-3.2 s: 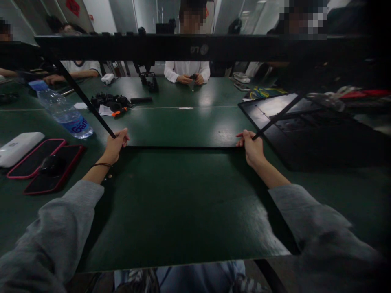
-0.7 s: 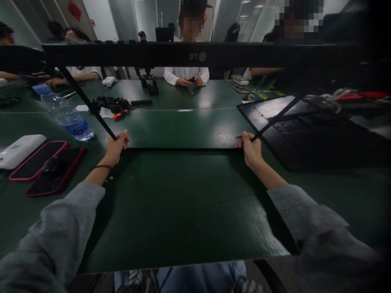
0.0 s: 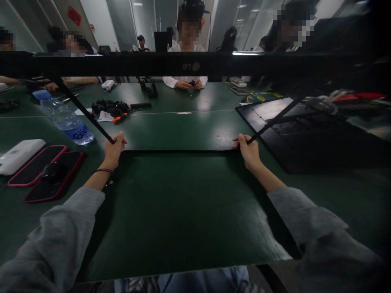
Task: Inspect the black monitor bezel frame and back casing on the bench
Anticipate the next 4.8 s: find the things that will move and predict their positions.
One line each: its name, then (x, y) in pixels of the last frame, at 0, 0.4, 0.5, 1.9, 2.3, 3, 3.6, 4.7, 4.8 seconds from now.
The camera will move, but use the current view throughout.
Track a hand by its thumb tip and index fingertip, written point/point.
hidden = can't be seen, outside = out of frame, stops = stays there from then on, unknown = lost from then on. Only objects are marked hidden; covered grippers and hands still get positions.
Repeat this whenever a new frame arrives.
black LG monitor bezel frame: (186, 104) (190, 109) (190, 107) (182, 130) stops
left hand: (123, 131)/(124, 143) (123, 132)/(125, 143) (125, 132)/(127, 143) (130, 140)/(129, 138) stops
right hand: (240, 132)/(235, 141) (243, 131)/(238, 140) (241, 131)/(237, 140) (235, 140)/(236, 143) stops

